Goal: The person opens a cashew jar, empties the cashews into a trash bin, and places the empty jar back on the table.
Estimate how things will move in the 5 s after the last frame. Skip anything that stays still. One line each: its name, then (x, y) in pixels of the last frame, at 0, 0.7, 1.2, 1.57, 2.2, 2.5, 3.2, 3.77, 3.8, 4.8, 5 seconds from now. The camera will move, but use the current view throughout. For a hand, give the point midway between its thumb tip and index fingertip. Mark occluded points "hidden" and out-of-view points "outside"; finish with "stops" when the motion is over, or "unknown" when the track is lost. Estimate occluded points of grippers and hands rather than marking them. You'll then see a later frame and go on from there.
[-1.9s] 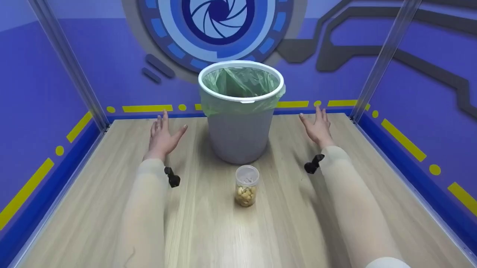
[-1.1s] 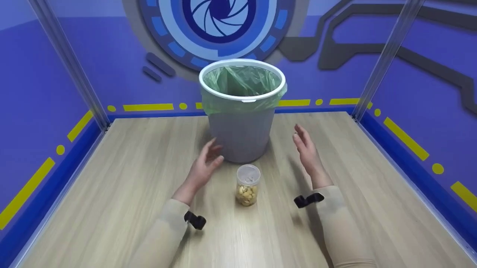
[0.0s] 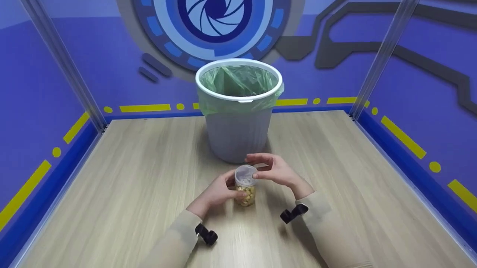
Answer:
clear plastic jar: (245, 191) (242, 188) (237, 182) (236, 183) (236, 191) (235, 195) (237, 189) stops
cashews: (245, 196) (240, 192) (235, 182) (235, 182) (234, 194) (233, 198) (235, 193) stops
right hand: (252, 169) (248, 173) (246, 172) (246, 174) (246, 177) (246, 179) (248, 174) stops

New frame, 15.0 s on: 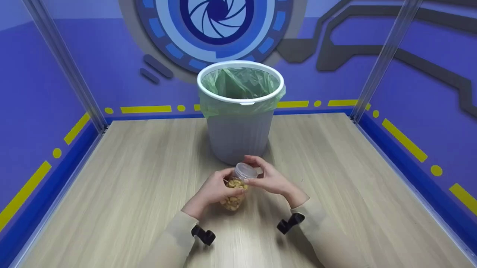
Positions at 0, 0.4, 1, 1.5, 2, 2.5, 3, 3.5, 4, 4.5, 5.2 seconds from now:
translucent round jar lid: (246, 171) (247, 171) (247, 171) (247, 172) (248, 172) (249, 170) (254, 165) (264, 160) (278, 155) (291, 154) (295, 162)
right hand: (247, 172) (247, 175) (246, 175) (248, 175) (249, 174) (251, 172) (255, 168) (264, 163) (279, 158) (291, 157) (295, 164)

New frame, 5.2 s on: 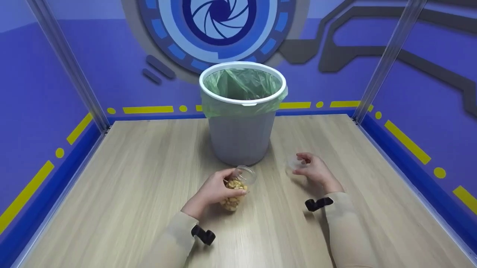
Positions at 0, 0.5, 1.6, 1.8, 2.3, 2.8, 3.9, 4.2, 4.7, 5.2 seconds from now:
clear plastic jar: (238, 189) (238, 189) (237, 189) (237, 189) (236, 188) (235, 186) (218, 161) (214, 152) (203, 136) (195, 110)
cashews: (234, 194) (234, 195) (234, 195) (234, 195) (233, 194) (232, 192) (215, 168) (211, 159) (199, 142) (193, 117)
left hand: (247, 184) (247, 184) (246, 184) (246, 184) (245, 184) (243, 183) (227, 159) (222, 150) (212, 135) (205, 109)
right hand: (297, 165) (297, 169) (297, 171) (297, 171) (297, 169) (300, 163) (300, 110) (295, 95) (285, 87) (285, 87)

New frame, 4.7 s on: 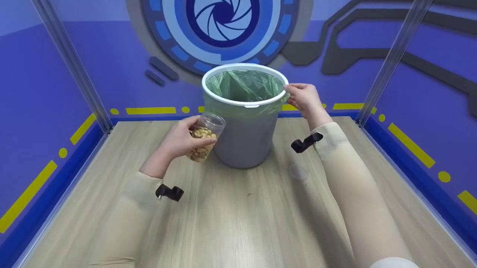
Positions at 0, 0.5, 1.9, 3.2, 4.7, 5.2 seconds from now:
clear plastic jar: (205, 138) (197, 111) (207, 77) (207, 72) (205, 71) (200, 76)
cashews: (201, 144) (195, 118) (214, 84) (222, 91) hidden hidden
left hand: (214, 136) (207, 110) (217, 78) (214, 73) (216, 76) (209, 75)

